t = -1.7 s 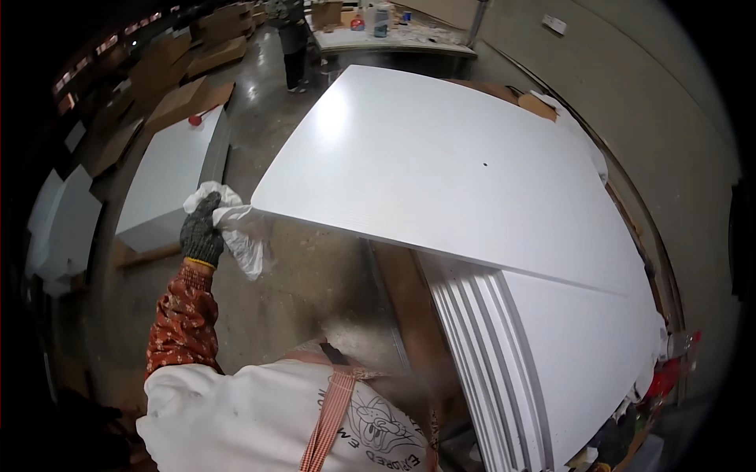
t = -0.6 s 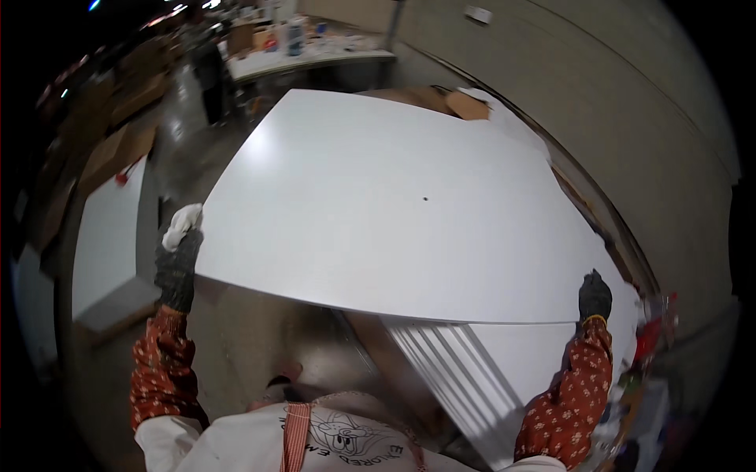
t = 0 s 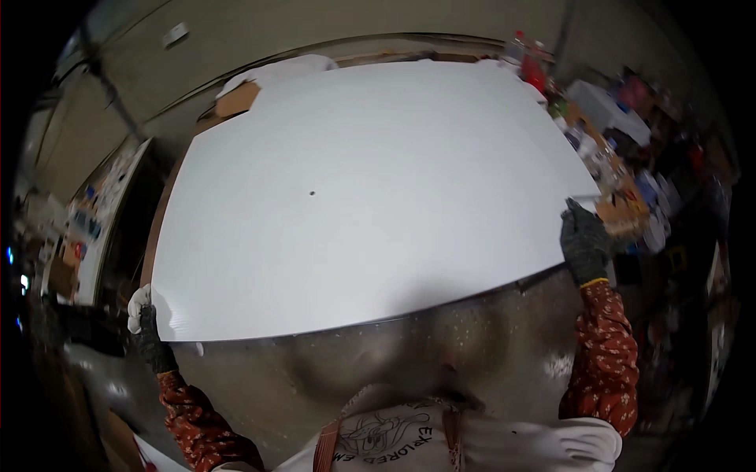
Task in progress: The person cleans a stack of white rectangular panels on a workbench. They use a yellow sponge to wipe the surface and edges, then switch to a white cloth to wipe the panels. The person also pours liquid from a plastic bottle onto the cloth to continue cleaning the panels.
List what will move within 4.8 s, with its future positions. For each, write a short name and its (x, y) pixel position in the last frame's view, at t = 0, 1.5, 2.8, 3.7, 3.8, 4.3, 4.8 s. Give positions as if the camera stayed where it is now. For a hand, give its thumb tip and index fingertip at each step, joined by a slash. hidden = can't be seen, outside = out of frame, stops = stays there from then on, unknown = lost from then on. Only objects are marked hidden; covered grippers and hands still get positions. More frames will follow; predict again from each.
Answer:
large white panel: (360, 198) (406, 183) stops
white wiping cloth: (141, 307) (407, 319) (486, 324) (382, 266) (385, 262) (387, 250) (398, 246)
yellow sponge: hidden (569, 169) (569, 169) (569, 169) (566, 168) (604, 176) (595, 230)
left hand: (126, 319)/(125, 319) (452, 307)/(436, 286) (487, 320)/(487, 313) (393, 248)/(376, 237) (396, 245)/(377, 232) (404, 235)/(385, 225) (410, 230)/(385, 218)
right hand: (564, 212)/(568, 200) (594, 301)/(598, 286) (578, 293)/(574, 281) (556, 176)/(575, 162) (555, 177)/(573, 162) (590, 186)/(604, 164) (572, 245)/(579, 218)

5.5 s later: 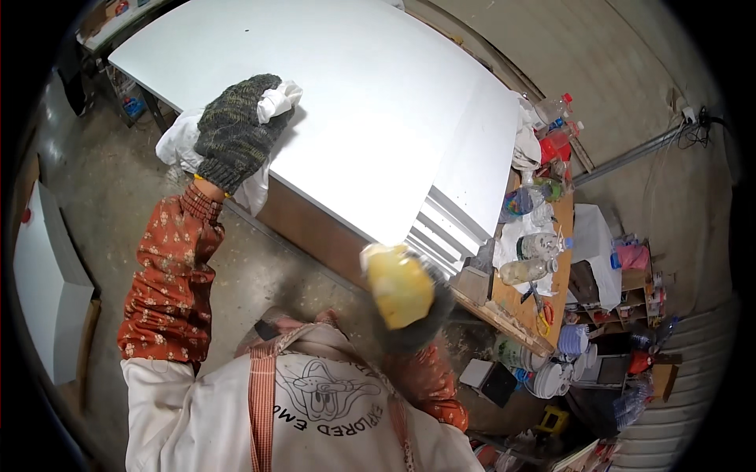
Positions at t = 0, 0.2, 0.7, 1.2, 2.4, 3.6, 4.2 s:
white wiping cloth: (262, 116) (264, 114) (267, 114) (258, 113) (221, 181) (286, 205) (195, 147)
yellow sponge: (398, 286) (370, 293) (430, 258) (458, 257) (479, 277) (460, 263) (495, 297)
left hand: (278, 109)/(275, 85) (284, 113)/(278, 86) (280, 112)/(277, 88) (269, 118)/(270, 94) (241, 205)/(241, 178) (319, 245)/(326, 209) (204, 142)/(195, 116)
right hand: (367, 288)/(413, 262) (345, 303)/(377, 266) (408, 259)/(455, 236) (414, 251)/(456, 226) (452, 259)/(472, 256) (436, 265)/(474, 240) (476, 298)/(513, 292)

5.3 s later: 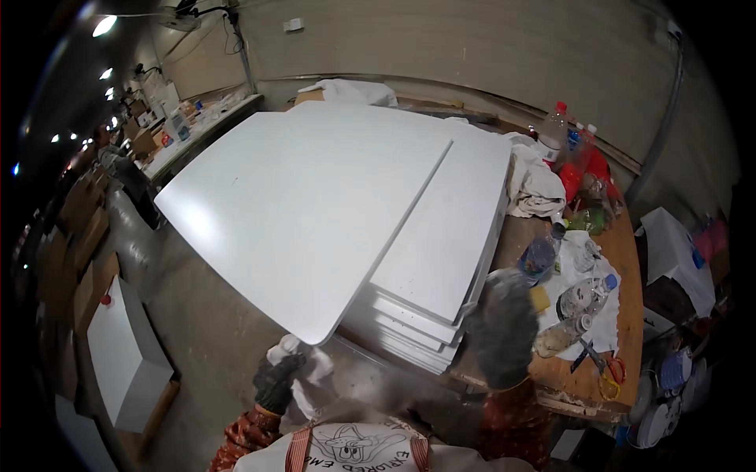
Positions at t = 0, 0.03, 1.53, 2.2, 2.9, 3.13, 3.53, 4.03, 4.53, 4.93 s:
large white panel: (305, 203) (298, 207) (273, 229) (248, 243) (133, 180) (136, 163) (139, 154) (164, 108) (178, 105) (231, 202)
white wiping cloth: (307, 368) (308, 371) (443, 239) (419, 305) (261, 344) (263, 345) (260, 345) (230, 316) (264, 155) (269, 299)
left hand: (304, 359)/(303, 349) (308, 360)/(309, 352) (206, 361)/(211, 357) (211, 389)/(196, 379) unknown
right hand: (475, 313)/(500, 281) (447, 327)/(463, 296) (424, 171)/(427, 151) (407, 216)/(406, 201) (267, 291)/(270, 271) (262, 296)/(259, 271) (259, 292)/(259, 273) (226, 263)/(249, 212) (268, 60)/(330, 2) (261, 221)/(273, 188)

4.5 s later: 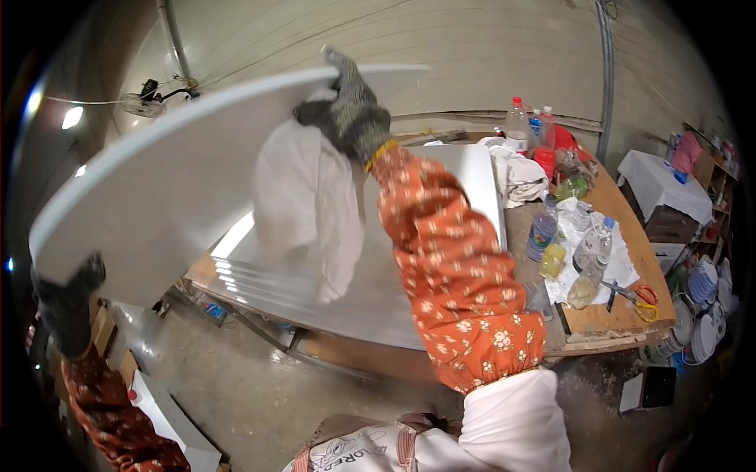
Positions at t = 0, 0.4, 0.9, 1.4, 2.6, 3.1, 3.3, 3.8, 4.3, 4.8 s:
large white panel: (201, 171) (272, 256) (338, 280) (384, 254) (428, 244) stops
white wiping cloth: (307, 201) (342, 329) (365, 398) (343, 395) (540, 384) (492, 406) (509, 401) (548, 368) (563, 348) (572, 305)
clear plastic bottle with white cap: (586, 286) (586, 286) (586, 286) (586, 286) (586, 286) (586, 286) (586, 286) (591, 282) (579, 325) (594, 302)
left hand: (86, 269)/(66, 247) (178, 385)/(182, 369) (218, 408)/(223, 398) (204, 349)/(210, 337) (533, 389)/(540, 372) (497, 405)/(496, 393) (502, 383)/(498, 372) (532, 359)/(514, 351) (555, 340)/(539, 327) (580, 295)/(568, 283)
right hand: (297, 114)/(335, 59) (319, 259)/(324, 227) (356, 376)/(355, 350) (341, 375)/(339, 344) (542, 382)/(569, 342) (495, 420)/(507, 365) (531, 386)/(537, 358) (574, 300)/(585, 270) (590, 331)/(577, 315) (588, 312)/(585, 286)

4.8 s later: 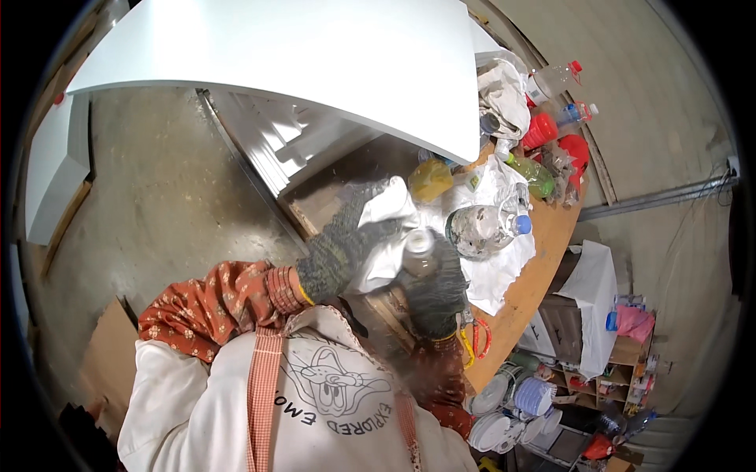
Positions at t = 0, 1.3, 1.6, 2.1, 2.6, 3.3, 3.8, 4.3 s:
large white panel: (313, 53) (284, 49) (277, 61) (276, 52) (298, 43) (310, 21) (298, 13) (275, 15)
white wiping cloth: (384, 224) (183, 116) (337, 212) (312, 223) (208, 97) (188, 41) (225, 58) (114, 31)
clear plastic bottle with white cap: (421, 262) hidden hidden (470, 236) stops
left hand: (401, 225)/(406, 200) (204, 132)/(217, 93) (296, 171)/(345, 159) (277, 197)/(308, 175) (231, 142)/(219, 102) (228, 70)/(236, 38) (269, 92)/(270, 47) (139, 28)/(141, 16)
right hand: (410, 266)/(435, 239) (400, 203)/(375, 139) (390, 213)/(361, 141) (376, 204)/(364, 147) (368, 191)/(376, 139) (400, 145)/(412, 91) (378, 139)/(391, 91) (372, 142)/(414, 113)

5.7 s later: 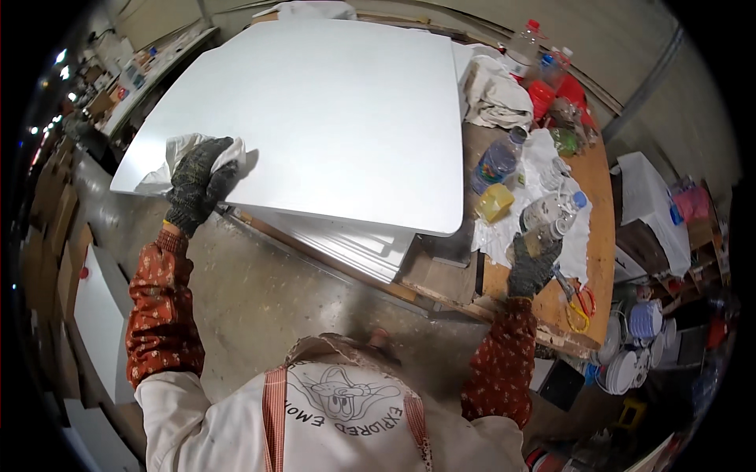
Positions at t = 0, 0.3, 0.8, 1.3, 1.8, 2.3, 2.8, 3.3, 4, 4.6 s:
white wiping cloth: (189, 159) (180, 165) (183, 164) (182, 164) (180, 165) (193, 187) (291, 198) (384, 203) (302, 194) (238, 204)
clear plastic bottle with white cap: (543, 236) (525, 241) (490, 246) (490, 247) (385, 221) (416, 222) (561, 269) (577, 270) (511, 246) (518, 267)
left hand: (232, 167)/(231, 142) (218, 162)/(213, 142) (217, 163)/(216, 143) (223, 165)/(222, 143) (215, 167)/(209, 145) (235, 177)/(223, 158) (351, 218)/(356, 182) (432, 231)/(459, 209) (359, 221)/(372, 189) (291, 208)/(290, 186)
right hand: (517, 237)/(553, 231) (504, 247)/(534, 223) (502, 270)/(516, 231) (505, 277)/(514, 226) (410, 243)/(416, 192) (418, 249)/(439, 207) (530, 286)/(573, 260) (548, 283)/(589, 261) (497, 263)/(525, 225) (503, 281)/(526, 247)

